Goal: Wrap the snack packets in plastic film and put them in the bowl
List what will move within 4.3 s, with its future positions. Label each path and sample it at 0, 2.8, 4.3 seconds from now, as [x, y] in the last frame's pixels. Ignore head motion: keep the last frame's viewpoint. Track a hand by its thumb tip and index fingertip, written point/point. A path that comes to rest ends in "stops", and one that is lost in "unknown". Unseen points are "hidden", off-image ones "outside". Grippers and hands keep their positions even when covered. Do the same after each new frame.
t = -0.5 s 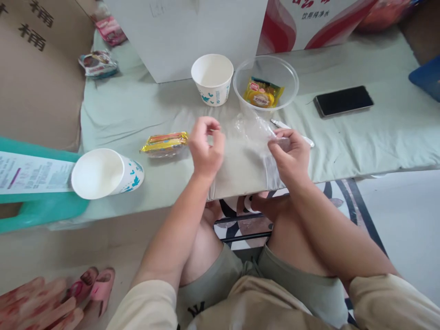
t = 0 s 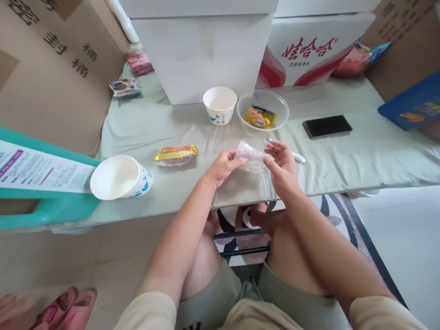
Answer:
white utility knife: [294, 155] hidden [244, 152]
left hand: [251, 160]/[251, 158] [226, 140]/[232, 148] unknown

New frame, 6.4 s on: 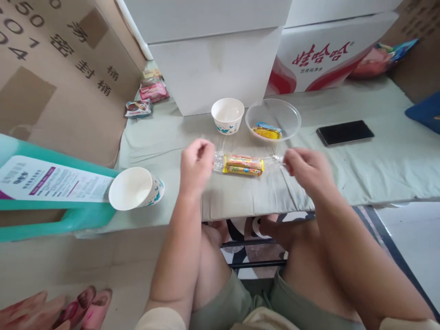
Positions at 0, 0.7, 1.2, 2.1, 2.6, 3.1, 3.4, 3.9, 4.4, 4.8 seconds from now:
bundle of yellow snack bars: [243, 165] [240, 163] [242, 166] [241, 162] [300, 141] [273, 121] stops
clear plastic film: [243, 164] [236, 158] [239, 157] [237, 168] [229, 158] [230, 158] [232, 158] [247, 177] [240, 172] [257, 170]
left hand: [212, 147]/[212, 152] [229, 164]/[228, 150] [223, 162]/[228, 157] [228, 160]/[225, 162] [205, 154]/[204, 157] [204, 154]/[206, 156] [209, 158]/[211, 160] [224, 179]/[228, 162] [205, 167]/[208, 159] [227, 191]/[234, 179]
right hand: [286, 152]/[287, 161] [256, 162]/[249, 157] [258, 161]/[253, 159] [241, 177]/[240, 159] [278, 149]/[282, 138] [253, 168]/[254, 143] [248, 188]/[245, 186] [280, 192]/[281, 197] [279, 176]/[279, 179] [290, 156]/[286, 158]

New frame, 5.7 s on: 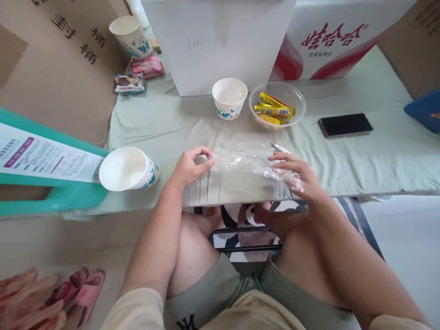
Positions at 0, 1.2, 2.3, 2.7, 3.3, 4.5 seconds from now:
clear plastic film: [246, 160] [234, 159] [249, 152] [235, 167] [249, 165] [245, 158]
left hand: [214, 161]/[208, 158] [207, 156]/[202, 148] [238, 140]/[250, 153] [238, 168]/[243, 163] [232, 156]/[236, 156] [235, 158]/[239, 152]
right hand: [273, 172]/[269, 170] [258, 169]/[257, 152] [254, 157]/[259, 161] [247, 161]/[249, 161] [263, 157]/[269, 149] [255, 157]/[257, 155]

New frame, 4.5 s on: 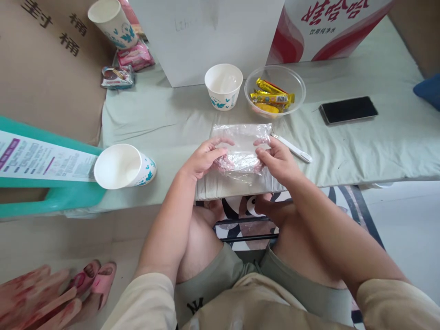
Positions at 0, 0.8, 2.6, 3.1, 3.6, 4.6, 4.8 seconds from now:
clear plastic film: [241, 151] [251, 141] hidden hidden hidden hidden hidden
white utility knife: [293, 148] [293, 148] hidden hidden hidden [276, 133] [266, 138]
bundle of blue and white snack packets: [118, 77] [118, 77] [101, 77] [128, 106] [197, 111] [237, 114] [236, 120]
clear plastic film: [119, 79] [119, 79] [100, 79] [126, 107] [191, 115] [241, 115] [239, 122]
pink snack packet: [135, 56] [135, 56] [120, 54] [130, 79] [156, 98] stops
left hand: [230, 152]/[235, 145] [227, 143]/[223, 132] unknown
right hand: [251, 149]/[253, 148] [252, 153]/[261, 155] [117, 95]/[111, 68] [144, 122]/[139, 106] [203, 128]/[202, 127] [274, 129]/[265, 139] [261, 130]/[253, 146]

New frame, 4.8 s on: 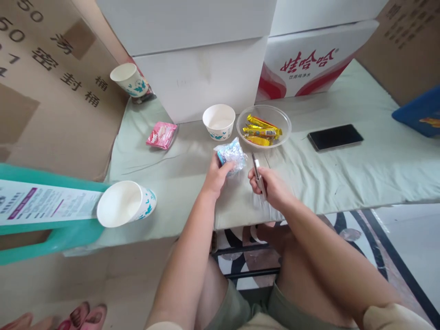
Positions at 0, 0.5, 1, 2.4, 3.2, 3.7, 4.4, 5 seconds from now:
white utility knife: [258, 175] [232, 180] [266, 166] hidden [279, 165] stops
bundle of blue and white snack packets: [231, 156] [209, 158] hidden [226, 173] [222, 177] [222, 177] [218, 178] [235, 181]
clear plastic film: [234, 159] [203, 163] hidden [236, 174] [214, 189] [215, 195] [199, 198] [220, 204]
left hand: [235, 161]/[230, 152] [215, 164]/[212, 158] unknown
right hand: [254, 165]/[249, 177] [222, 175]/[226, 188] [266, 175]/[262, 160] [256, 172]/[252, 158] [244, 196]/[244, 197] [246, 190]/[250, 164] [225, 189]/[216, 167] [242, 174]/[237, 167]

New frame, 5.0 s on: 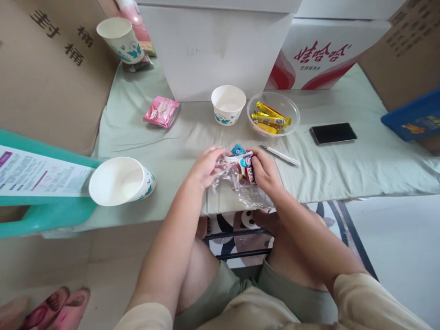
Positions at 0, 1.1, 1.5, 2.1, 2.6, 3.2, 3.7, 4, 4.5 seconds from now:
bundle of blue and white snack packets: [242, 166] [290, 87] [276, 92] [271, 100] [281, 103] stops
clear plastic film: [237, 183] [228, 171] [234, 172] [231, 172] [208, 175] [230, 187] [227, 174] stops
left hand: [227, 151]/[222, 153] [215, 146]/[210, 148] [218, 147]/[209, 149] [217, 146]/[210, 149] [205, 146]/[201, 148] [211, 159]/[208, 154] [195, 139]/[195, 145] [194, 144]/[195, 150] [195, 146]/[193, 155]
right hand: [250, 160]/[244, 153] [282, 94]/[290, 78] [269, 105]/[279, 75] [277, 114]/[274, 115] [231, 200]/[228, 198] [251, 162]/[252, 163] [259, 155]/[259, 155] [257, 154]/[258, 158] [267, 157]/[264, 151]

